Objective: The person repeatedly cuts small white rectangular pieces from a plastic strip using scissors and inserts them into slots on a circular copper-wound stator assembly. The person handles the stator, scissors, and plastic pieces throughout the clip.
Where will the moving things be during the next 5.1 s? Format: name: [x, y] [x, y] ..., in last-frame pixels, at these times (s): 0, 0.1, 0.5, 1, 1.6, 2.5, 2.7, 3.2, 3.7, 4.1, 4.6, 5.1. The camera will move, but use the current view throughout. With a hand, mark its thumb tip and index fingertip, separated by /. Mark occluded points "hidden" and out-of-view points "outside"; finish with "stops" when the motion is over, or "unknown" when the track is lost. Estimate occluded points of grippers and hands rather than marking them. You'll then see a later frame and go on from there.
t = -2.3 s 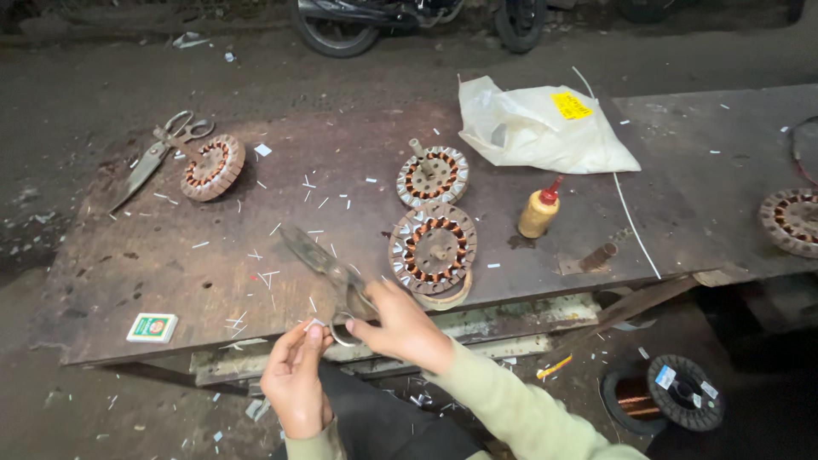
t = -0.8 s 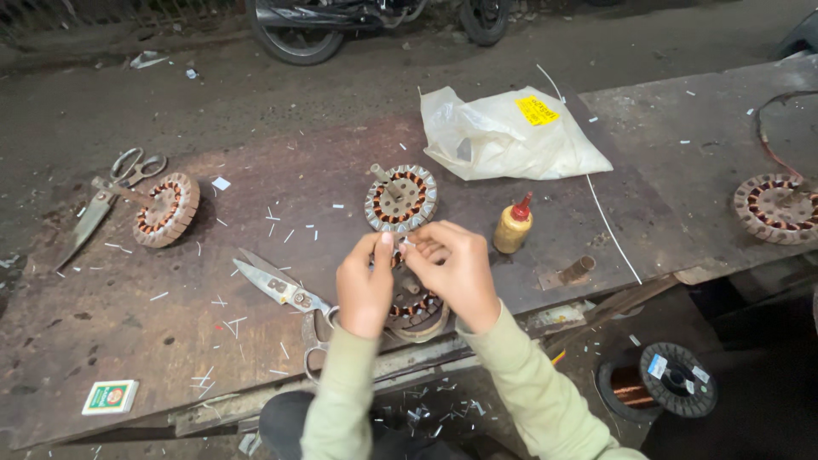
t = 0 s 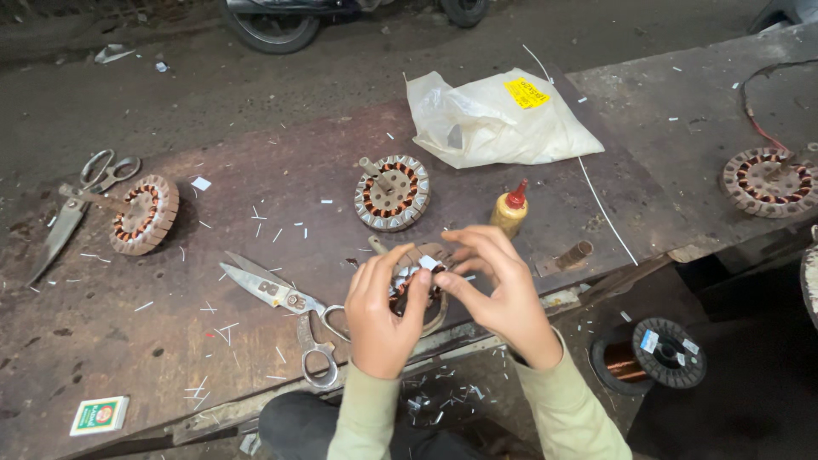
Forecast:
copper-wound stator, partly lined with white inserts: [417, 279] [417, 280] [418, 284] [424, 298] [431, 305] [421, 268] stops
white plastic bag with yellow label: [501, 121] [501, 121] [501, 121] [501, 121] [501, 121] [515, 110] [513, 119] [525, 114] [528, 134] [521, 137] [502, 131] [505, 138]
small white plastic piece: [428, 263] [429, 266] [432, 270] [438, 279] [444, 286] hidden hidden hidden hidden hidden hidden hidden
left hand: [422, 273]/[407, 250] [431, 281]/[410, 253] [428, 278]/[416, 258] [439, 303]/[427, 281] [445, 310]/[432, 285] [455, 152]/[466, 138] [468, 139]/[475, 135] [511, 143]/[515, 130] [501, 159]/[505, 158] [502, 166]/[501, 163] [454, 160]/[458, 148] [480, 175]/[482, 169]
right hand: [441, 277]/[446, 237] [447, 270]/[444, 239] [441, 269]/[439, 251] [448, 288]/[451, 271] [452, 289]/[453, 270] [470, 262]/[473, 258] [472, 260]/[478, 255] [459, 276]/[474, 262] [456, 274]/[471, 262] [462, 272]/[478, 258] [466, 269]/[481, 261] [457, 273]/[470, 268]

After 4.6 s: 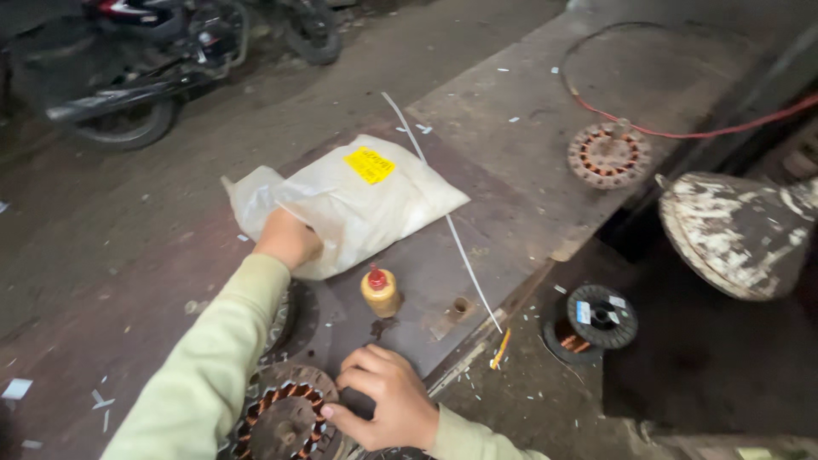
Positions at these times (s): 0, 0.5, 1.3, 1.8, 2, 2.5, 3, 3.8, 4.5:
white plastic bag with yellow label: [348, 204] [357, 206] [352, 208] [363, 224] stops
left hand: [312, 249]/[314, 232] [350, 250]/[351, 240] [304, 267]/[312, 256] outside outside outside outside outside outside
right hand: [328, 413]/[345, 392] [328, 410]/[347, 390] [325, 413]/[342, 393] outside outside outside outside outside outside

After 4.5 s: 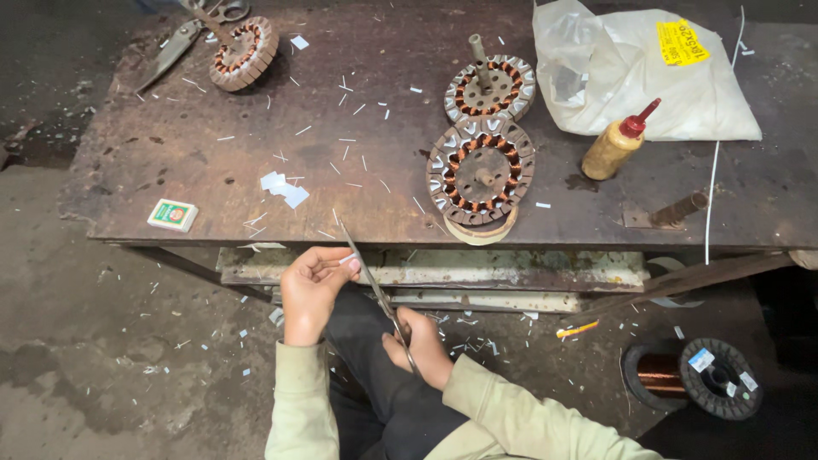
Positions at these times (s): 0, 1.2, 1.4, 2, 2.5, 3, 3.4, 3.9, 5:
large silver scissors: [380, 296] [376, 286] [378, 288] [372, 164] stops
copper-wound stator, partly lined with white inserts: [481, 170] [481, 170] [481, 170] [481, 170] [481, 170] [481, 170] [481, 170] [485, 186] [503, 189]
small white plastic piece: [348, 259] [353, 270] [349, 274] [332, 292] [357, 301] [410, 298] [450, 282] [517, 133] hidden
left hand: [351, 262]/[348, 250] [357, 277]/[352, 268] [355, 280]/[348, 270] [329, 307]/[322, 291] [352, 311]/[349, 295] [408, 297]/[396, 305] [436, 265]/[429, 264] [513, 118]/[511, 117] [534, 155]/[532, 149]
right hand: [384, 334]/[402, 336] [374, 330]/[403, 334] [374, 338]/[400, 339] [359, 211]/[372, 187] [369, 308]/[361, 293] [415, 297]/[411, 290] [455, 289]/[458, 274] [523, 140]/[527, 143] [540, 168]/[551, 167]

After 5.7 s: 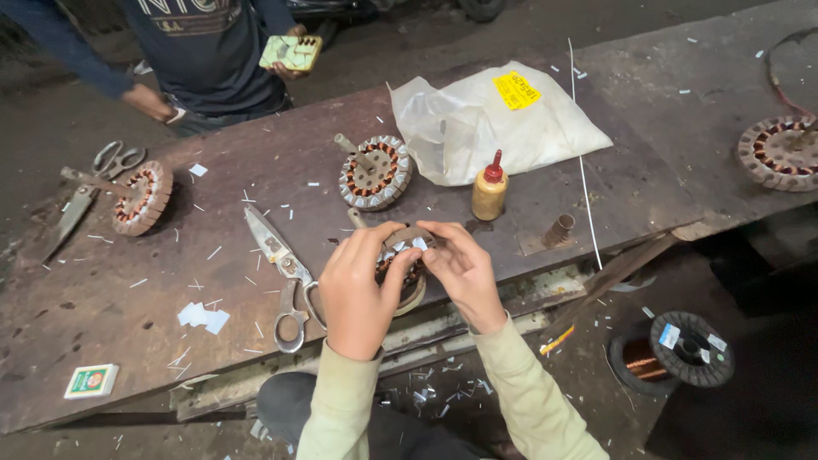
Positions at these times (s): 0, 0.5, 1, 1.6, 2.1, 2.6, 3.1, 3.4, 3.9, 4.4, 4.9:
copper-wound stator, partly lined with white inserts: [404, 253] [405, 255] [415, 263] [415, 261] [418, 262] [421, 259] [419, 260] [420, 259] [423, 259] [397, 249] [402, 250]
small white plastic piece: [419, 243] [422, 251] [424, 261] hidden hidden hidden hidden hidden hidden hidden hidden
left hand: [416, 250]/[398, 230] [414, 257]/[401, 238] [411, 270]/[400, 250] [409, 269]/[398, 248] [411, 274]/[401, 251] [411, 273]/[400, 254] [411, 273]/[399, 255] [410, 272]/[397, 254] [411, 273]/[398, 255] [389, 257]/[370, 227] [392, 254]/[371, 226]
right hand: [428, 254]/[424, 228] [429, 254]/[427, 232] [430, 258]/[433, 239] [431, 259]/[431, 242] [434, 260]/[433, 243] [434, 261]/[432, 243] [436, 260]/[432, 241] [438, 260]/[433, 242] [438, 259]/[435, 239] [412, 230]/[398, 221] [420, 233]/[403, 215]

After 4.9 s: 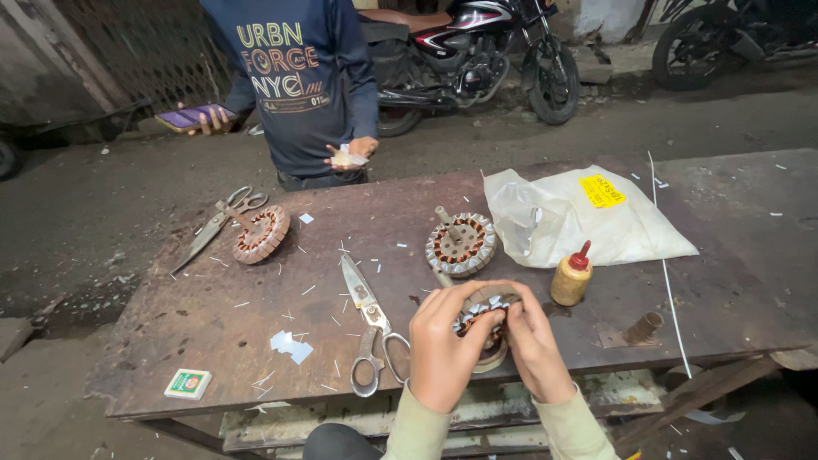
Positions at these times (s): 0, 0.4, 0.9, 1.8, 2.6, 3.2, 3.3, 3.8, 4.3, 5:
large silver scissors: [372, 313] [372, 313] [372, 313] [378, 336] [387, 372] [384, 375] [385, 377] [405, 409] [399, 429] [402, 437]
copper-wound stator, partly lined with white inserts: [483, 316] [466, 309] stops
small white plastic piece: hidden hidden hidden [279, 329] [376, 383] [374, 370] [375, 373] [363, 392] [372, 394] [369, 404]
left hand: [496, 314]/[482, 285] [469, 297]/[447, 281] [441, 315]/[424, 291] [275, 336]/[271, 336] [362, 390]/[369, 384] [364, 373]/[367, 372] [364, 372]/[368, 372] [368, 396]/[362, 382] [376, 398]/[369, 384] [377, 409]/[372, 397]
right hand: [513, 301]/[495, 282] [477, 272]/[474, 272] [464, 265]/[461, 262] [379, 394]/[378, 358] [396, 410]/[397, 404] outside/[404, 429] outside/[397, 419] outside outside outside

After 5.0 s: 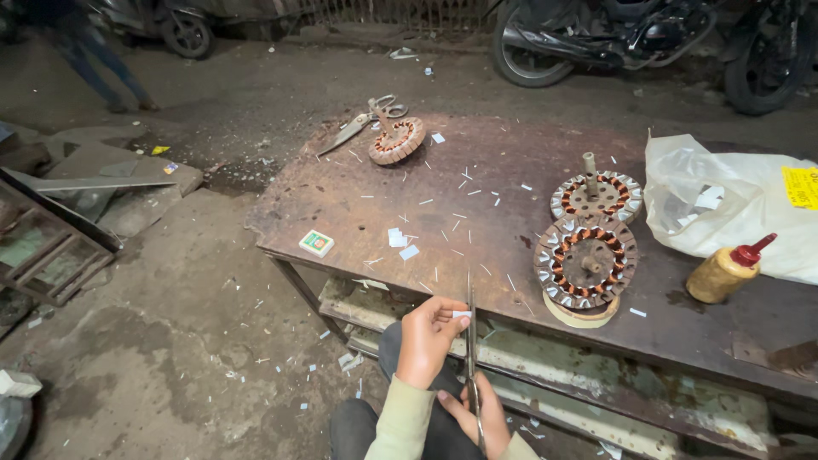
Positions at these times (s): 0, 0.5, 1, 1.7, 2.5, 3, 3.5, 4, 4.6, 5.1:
large silver scissors: [473, 358] [474, 365] [476, 368] [474, 366] [473, 372] [472, 374] [433, 407] [434, 438] [453, 450] [464, 343]
small white plastic piece: [460, 314] [459, 321] [469, 323] [465, 327] [432, 332] [409, 319] [386, 330] [366, 349] [380, 355] [374, 354]
left hand: [466, 321]/[464, 310] [464, 325]/[462, 315] [468, 326]/[467, 316] [467, 332]/[465, 321] [428, 338]/[427, 330] [416, 322]/[414, 313] [386, 336]/[383, 320] [363, 355]/[360, 333] [381, 370]/[371, 344] [368, 351]/[364, 331]
right hand: [443, 396]/[463, 397] [445, 397]/[469, 401] [447, 397]/[473, 396] [451, 394]/[477, 400] [454, 394]/[475, 407] [451, 408]/[468, 415] outside/[452, 459] outside outside [478, 418]/[477, 415]

